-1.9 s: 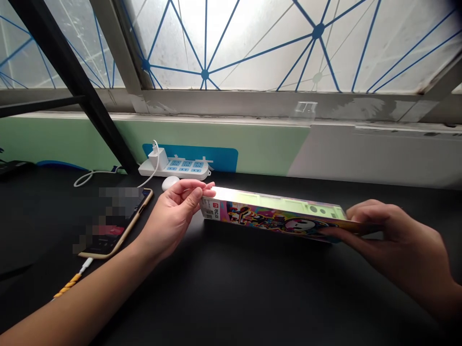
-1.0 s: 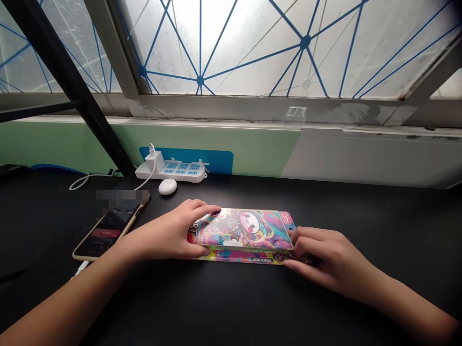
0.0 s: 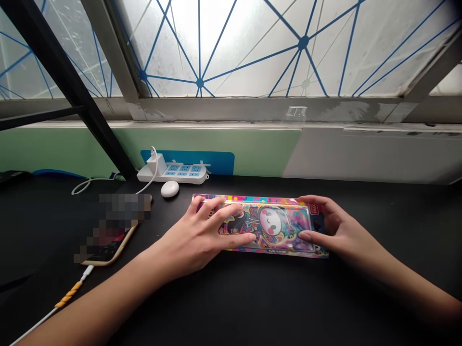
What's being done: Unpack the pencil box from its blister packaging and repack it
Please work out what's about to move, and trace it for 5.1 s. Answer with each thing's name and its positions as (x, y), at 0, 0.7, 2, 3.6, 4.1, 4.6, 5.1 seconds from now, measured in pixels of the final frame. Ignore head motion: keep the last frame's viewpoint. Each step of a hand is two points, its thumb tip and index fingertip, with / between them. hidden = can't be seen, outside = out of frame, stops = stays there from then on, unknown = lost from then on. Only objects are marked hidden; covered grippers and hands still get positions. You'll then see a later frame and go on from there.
colorful green cartoon pencil box: (256, 227) hidden hidden hidden (226, 212) (220, 212) (224, 211)
printed cardboard backing card: (260, 201) (261, 219) (275, 221) (324, 224) (327, 223) (323, 222) (332, 216)
clear plastic blister tray: (258, 227) hidden hidden hidden (228, 227) stops
left hand: (222, 240)/(252, 236) (224, 238)/(227, 232) (215, 210)/(214, 195) unknown
right hand: (300, 231)/(299, 200) (309, 236)/(294, 223) (227, 270)/(214, 229) (284, 235)/(265, 220) (287, 232)/(263, 219) (288, 228)/(264, 217) (301, 223)/(274, 214)

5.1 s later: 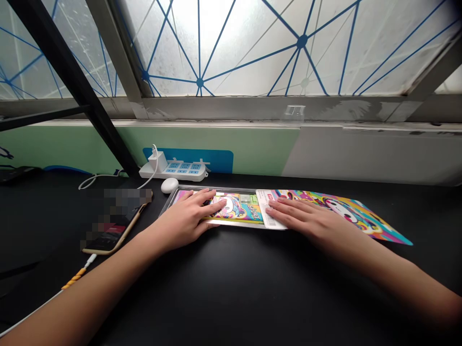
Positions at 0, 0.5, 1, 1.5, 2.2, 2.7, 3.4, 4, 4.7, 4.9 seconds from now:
colorful green cartoon pencil box: (220, 208) (218, 202) (242, 204) (241, 203) (239, 204) (238, 203) (239, 201) (238, 202) (254, 256) (247, 265)
printed cardboard backing card: (326, 214) (319, 265) (255, 253) (252, 248) (248, 250) stops
clear plastic blister tray: (222, 221) (222, 206) (247, 210) (246, 207) (245, 201) (242, 211) (242, 204) stops
left hand: (214, 219)/(227, 202) (215, 215)/(223, 199) (232, 205)/(243, 198) (231, 204)/(242, 198) (230, 207)/(238, 201) (230, 207)/(231, 195) (220, 203)/(218, 181) (220, 208)/(218, 183) (210, 265)/(227, 252) (192, 273)/(210, 263)
right hand: (295, 220)/(268, 211) (287, 282)/(247, 259) (191, 276)/(190, 246) (203, 267)/(195, 257) (231, 212)/(233, 217) (258, 216)/(255, 195) (260, 215)/(263, 195) (263, 213)/(263, 193) (320, 274)/(305, 259) (313, 298)/(289, 289)

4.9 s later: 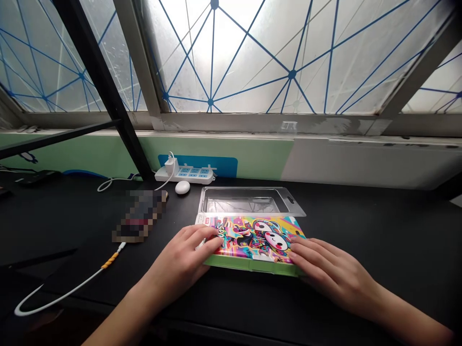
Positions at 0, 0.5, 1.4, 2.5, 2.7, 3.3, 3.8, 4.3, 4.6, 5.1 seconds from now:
colorful green cartoon pencil box: (254, 246) (260, 241) (268, 249) (266, 246) (265, 249) (262, 248) (262, 242) (259, 251) (263, 250) (262, 241)
left hand: (210, 254)/(225, 244) (212, 265)/(212, 217) (214, 272)/(211, 210) (220, 238)/(216, 248) (221, 242)/(212, 242) (223, 271)/(216, 210) (222, 260)/(217, 212) (210, 254)/(213, 218) (198, 238)/(208, 221) (212, 263)/(216, 224)
right hand: (306, 271)/(287, 261) (296, 261)/(287, 234) (308, 221)/(297, 227) (299, 239)/(293, 224) (296, 236)/(292, 230) (252, 228)/(254, 232) (262, 227)/(261, 232) (321, 331)/(302, 271) (327, 280)/(311, 235) (304, 267)/(304, 227)

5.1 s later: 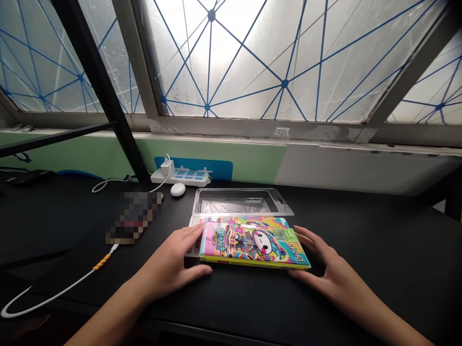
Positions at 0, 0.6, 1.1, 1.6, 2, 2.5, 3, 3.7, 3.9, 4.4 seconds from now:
colorful green cartoon pencil box: (253, 243) (237, 197) (240, 201) (232, 196) (231, 196) (230, 195) (231, 195) (230, 212) (231, 215) (233, 217)
printed cardboard backing card: (242, 219) (242, 219) (242, 219) (243, 229) (243, 236) (246, 239) (258, 263) (308, 226) (308, 225) (320, 229)
clear plastic blister tray: (240, 202) (240, 202) (240, 202) (235, 195) (234, 195) (234, 195) (236, 194) (233, 209) (235, 212) (240, 214)
left hand: (203, 264)/(208, 226) (210, 204)/(203, 186) (225, 212)/(224, 195) (219, 204)/(228, 192) (225, 208)/(228, 192) (227, 206)/(228, 192) (228, 202)/(228, 192) (231, 208)/(221, 214) (233, 215)/(233, 204) (236, 225)/(242, 211)
right hand: (291, 269)/(293, 230) (266, 209)/(269, 189) (268, 217)/(264, 206) (251, 272)/(241, 228) (249, 239)/(248, 224) (252, 235)/(254, 226) (253, 239)/(263, 241) (296, 204)/(306, 215) (283, 207)/(286, 213) (286, 211)/(297, 222)

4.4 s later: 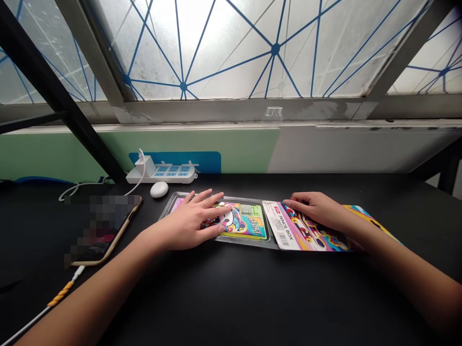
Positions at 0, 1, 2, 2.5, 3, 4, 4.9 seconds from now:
colorful green cartoon pencil box: (222, 218) (225, 224) (236, 230) (203, 231) hidden hidden (242, 205)
printed cardboard backing card: (325, 228) (316, 233) (319, 235) (279, 233) (258, 233) (257, 229) (245, 224)
clear plastic blister tray: (227, 221) (228, 224) (218, 226) (148, 236) (142, 244) hidden (216, 207)
left hand: (225, 228)/(233, 210) (232, 236)/(240, 214) (174, 184)/(198, 176) (173, 185)/(196, 176) (172, 180)/(194, 177) (197, 211)/(199, 186) (176, 177)/(198, 195)
right hand: (282, 203)/(295, 214) (277, 201)/(290, 215) (282, 217)/(286, 213) (224, 219)/(234, 210) (202, 220)/(212, 204) (284, 191)/(278, 201) (278, 227)/(299, 218)

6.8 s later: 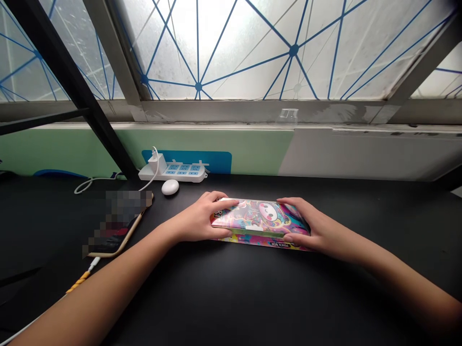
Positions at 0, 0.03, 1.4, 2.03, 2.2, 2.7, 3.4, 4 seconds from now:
colorful green cartoon pencil box: (253, 217) (253, 218) (259, 209) (258, 213) (256, 220) hidden hidden hidden
printed cardboard backing card: (256, 241) (256, 242) (261, 187) (258, 203) (252, 204) (247, 205) (277, 208) (273, 207)
clear plastic blister tray: (254, 217) (254, 218) (261, 209) (259, 213) (258, 221) hidden hidden hidden
left hand: (228, 234)/(239, 203) (229, 234)/(240, 204) (238, 223)/(245, 195) (230, 214)/(237, 202) (224, 219)/(228, 207) (208, 191)/(204, 191) (218, 194)/(215, 191) (218, 195)/(210, 208)
right hand: (283, 235)/(277, 202) (283, 235)/(277, 202) (301, 211)/(305, 189) (297, 223)/(295, 210) (296, 225)/(287, 211) (295, 228)/(280, 210) (270, 247)/(258, 214) (240, 235)/(228, 211)

